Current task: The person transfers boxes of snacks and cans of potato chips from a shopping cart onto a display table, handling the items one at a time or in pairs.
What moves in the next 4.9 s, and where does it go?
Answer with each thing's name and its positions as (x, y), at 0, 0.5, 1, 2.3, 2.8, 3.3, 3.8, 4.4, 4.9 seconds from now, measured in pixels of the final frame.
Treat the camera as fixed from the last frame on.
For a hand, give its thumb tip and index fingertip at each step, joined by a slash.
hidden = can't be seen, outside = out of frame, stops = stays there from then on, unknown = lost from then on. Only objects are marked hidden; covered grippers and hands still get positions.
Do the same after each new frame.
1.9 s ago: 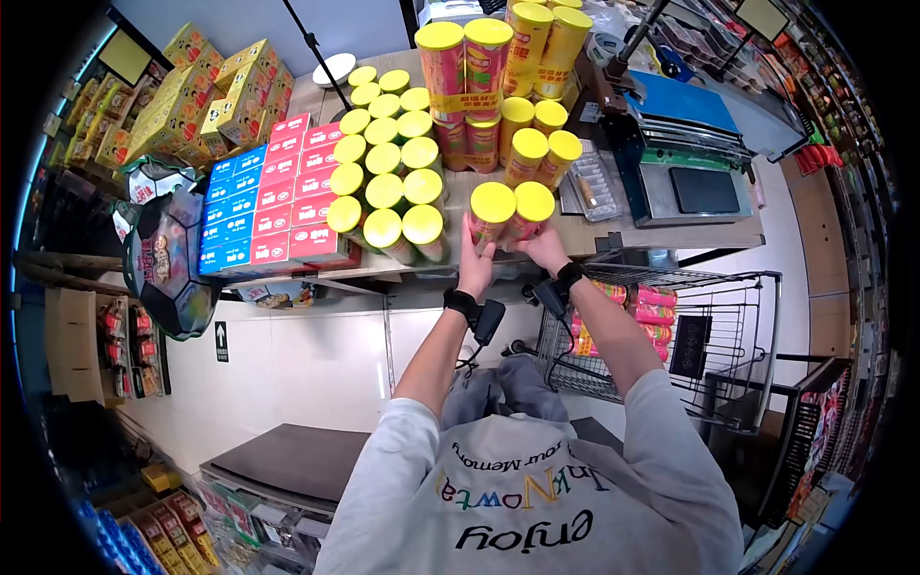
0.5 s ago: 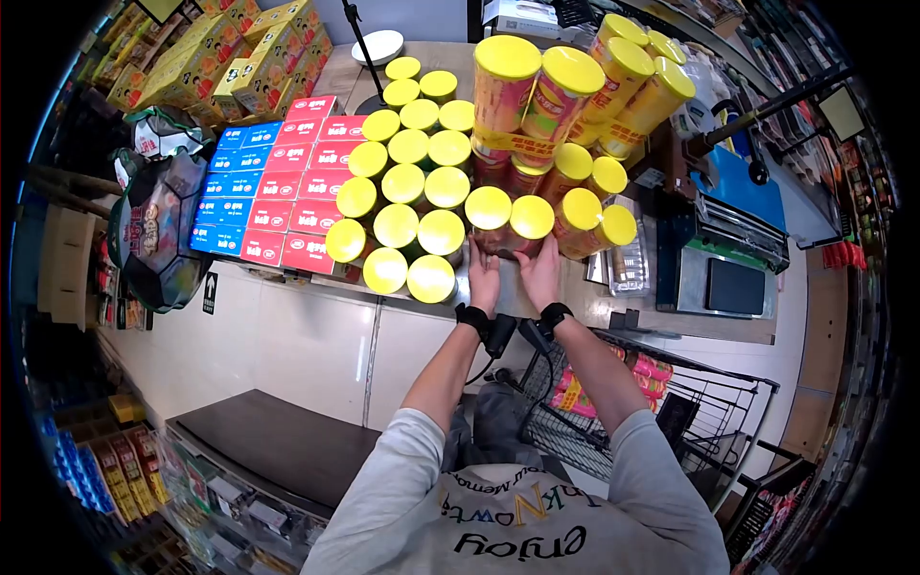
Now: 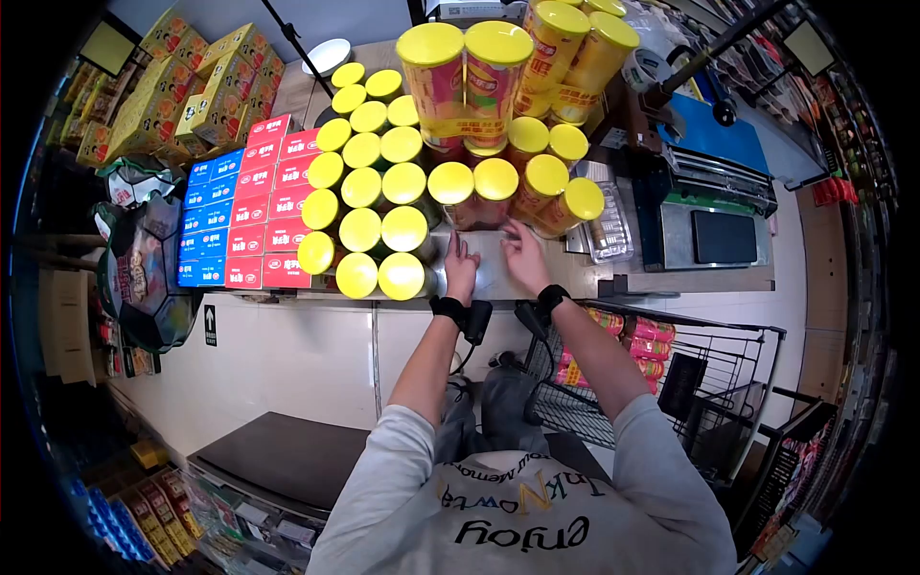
pink chip can twin pack: (569, 372) (569, 372) (575, 367) (572, 368) (529, 351) (514, 341) (497, 335) (488, 245) (478, 239)
left hand: (473, 253)/(453, 225) (558, 352)/(564, 346) (576, 369)/(575, 364) (534, 359)/(535, 356) (484, 354)/(498, 346) (466, 344)/(480, 337) (481, 356)/(475, 328) (469, 275)/(444, 251) (482, 307)/(487, 288)
right hand: (508, 238)/(511, 216) (583, 377)/(582, 371) (582, 380)/(576, 389) (587, 385)/(594, 371) (580, 361)/(556, 343) (563, 348)/(539, 332) (503, 362)/(518, 333) (493, 266)/(510, 238) (521, 268)/(537, 246)

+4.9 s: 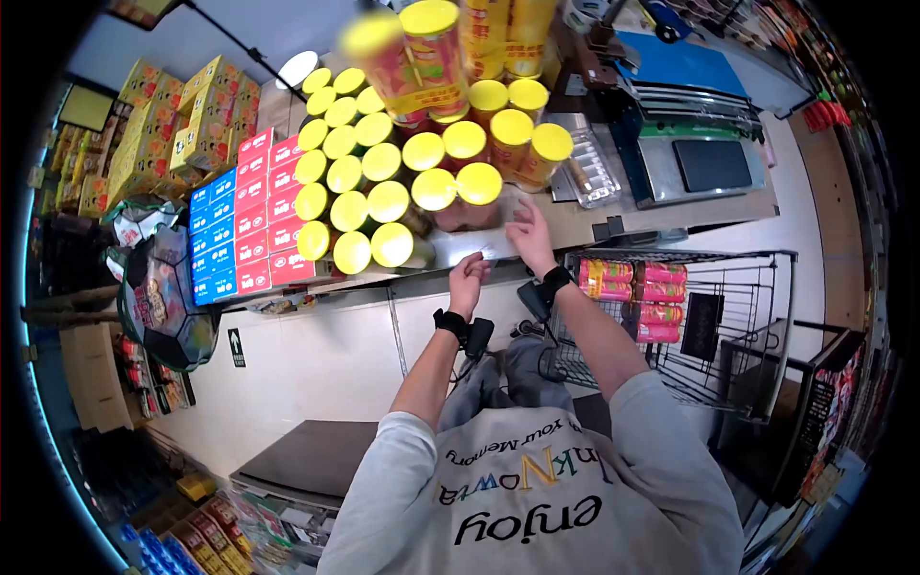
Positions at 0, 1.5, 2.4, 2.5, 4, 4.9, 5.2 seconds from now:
pink chip can twin pack: (660, 322) (654, 321) (568, 305) (547, 308) (496, 302) (468, 237) (461, 232)
left hand: (478, 267)/(481, 249) (617, 307)/(607, 297) (532, 295)/(550, 296) (508, 301)/(530, 302) (464, 304)/(474, 288) (458, 274)/(443, 250) (485, 298)/(488, 290)
right hand: (507, 221)/(520, 198) (646, 321)/(639, 327) (607, 323)/(590, 309) (589, 320)/(574, 306) (503, 333)/(517, 301) (481, 248)/(491, 223) (513, 274)/(519, 260)

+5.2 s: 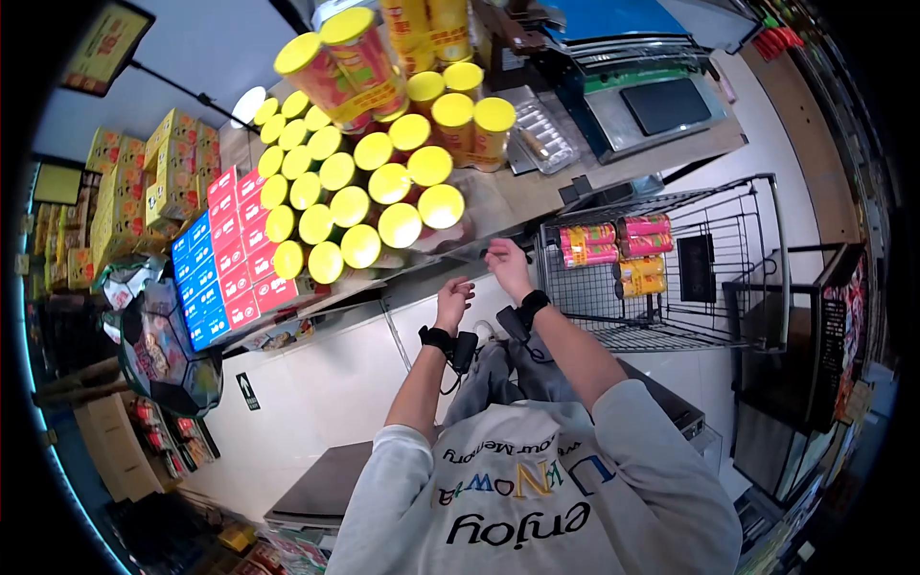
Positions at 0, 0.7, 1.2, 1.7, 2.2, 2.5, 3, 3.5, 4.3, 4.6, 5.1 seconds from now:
pink chip can twin pack: (588, 244) (588, 244) (586, 247) (597, 258) (593, 263) (566, 260) (554, 266) (516, 151) (369, 99) (357, 97) (359, 103)
left hand: (466, 283)/(468, 274) (582, 259)/(580, 259) (575, 246)/(571, 246) (567, 257)/(559, 256) (566, 246)/(573, 260) (529, 247)/(545, 254) (514, 253)/(536, 261) (499, 185)/(482, 161) (361, 145)/(326, 119) (358, 146)/(328, 126) (356, 158)/(322, 140)
right hand: (488, 253)/(491, 238) (611, 286)/(612, 284) (580, 252)/(583, 263) (594, 264)/(595, 265) (604, 277)/(600, 268) (608, 262)/(580, 259) (600, 267)/(570, 261) (535, 178)/(539, 148) (379, 129)/(400, 80) (377, 126)/(399, 76) (380, 135)/(402, 83)

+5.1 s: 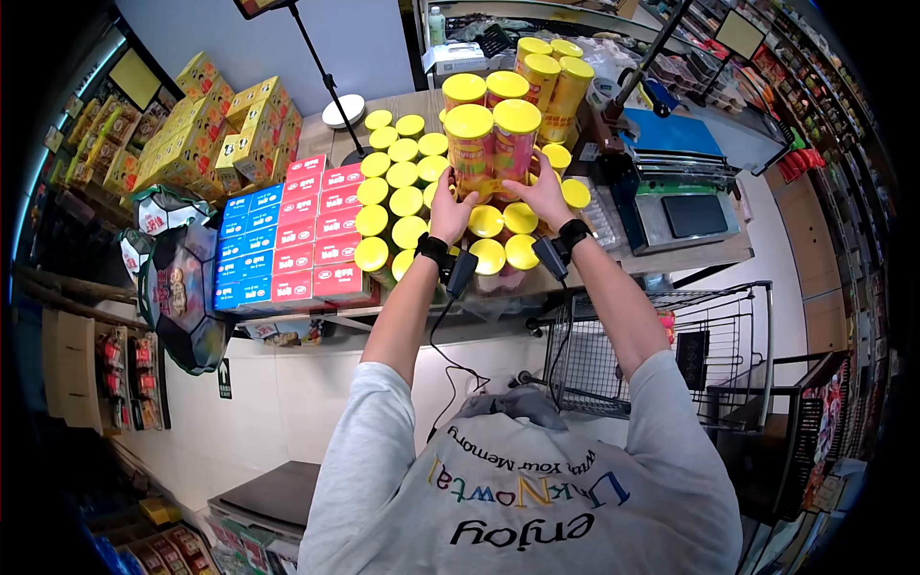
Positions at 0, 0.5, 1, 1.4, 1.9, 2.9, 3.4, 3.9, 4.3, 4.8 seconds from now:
pink chip can twin pack: (666, 326) (666, 326) (666, 326) (666, 326) (660, 323) (600, 328) (581, 330) (577, 320) (597, 296) (562, 223)
left hand: (477, 190)/(452, 165) (574, 244)/(570, 234) (611, 347)/(611, 347) (598, 331)/(595, 332) (597, 336)/(593, 338) (568, 310)/(580, 316) unknown
right hand: (507, 179)/(531, 147) (594, 239)/(599, 228) (635, 364)/(634, 359) (637, 349)/(633, 352) (651, 323)/(643, 334) (602, 355)/(607, 335) (610, 349)/(591, 335) (609, 338)/(589, 324) (613, 320)/(607, 305) (573, 254)/(584, 223)

